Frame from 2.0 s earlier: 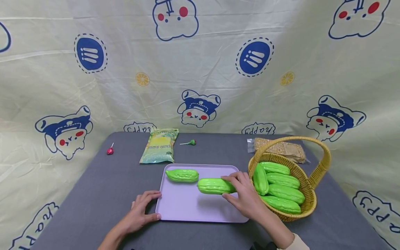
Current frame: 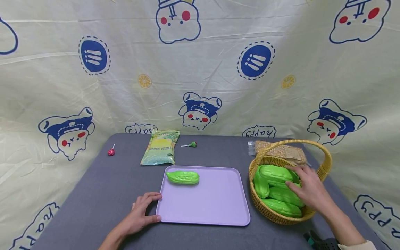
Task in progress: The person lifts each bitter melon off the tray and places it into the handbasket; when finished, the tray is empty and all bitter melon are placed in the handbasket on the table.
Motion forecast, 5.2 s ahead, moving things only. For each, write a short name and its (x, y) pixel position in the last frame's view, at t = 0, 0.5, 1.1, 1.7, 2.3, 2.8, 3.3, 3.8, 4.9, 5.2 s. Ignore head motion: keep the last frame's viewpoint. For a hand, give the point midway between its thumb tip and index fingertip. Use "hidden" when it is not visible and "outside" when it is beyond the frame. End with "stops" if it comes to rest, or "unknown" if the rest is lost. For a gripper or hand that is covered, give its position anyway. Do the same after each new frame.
right hand: (291, 173) (292, 168) (291, 167) (291, 168) (289, 168) (289, 168) (288, 167) (282, 169) (243, 190) (230, 192)

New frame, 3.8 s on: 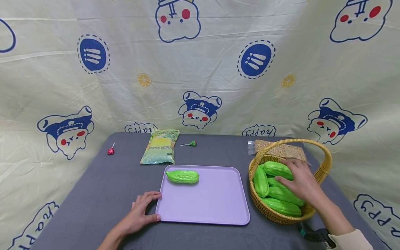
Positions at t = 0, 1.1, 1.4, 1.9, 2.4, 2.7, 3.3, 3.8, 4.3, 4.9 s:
right hand: (282, 168) (242, 189) (229, 192) (215, 191) (205, 186) (200, 185) (194, 181) (193, 175) (192, 172) (193, 170)

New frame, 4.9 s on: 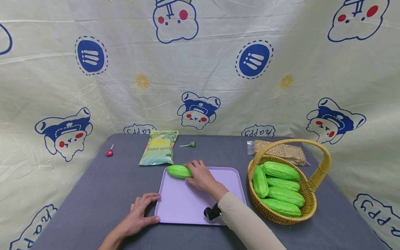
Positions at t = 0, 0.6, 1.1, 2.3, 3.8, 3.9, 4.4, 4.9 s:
green bitter melon: (182, 172) (183, 173) (186, 175) (223, 181) (280, 181) stops
right hand: (192, 171) (192, 172) (197, 174) (235, 179) (291, 182) stops

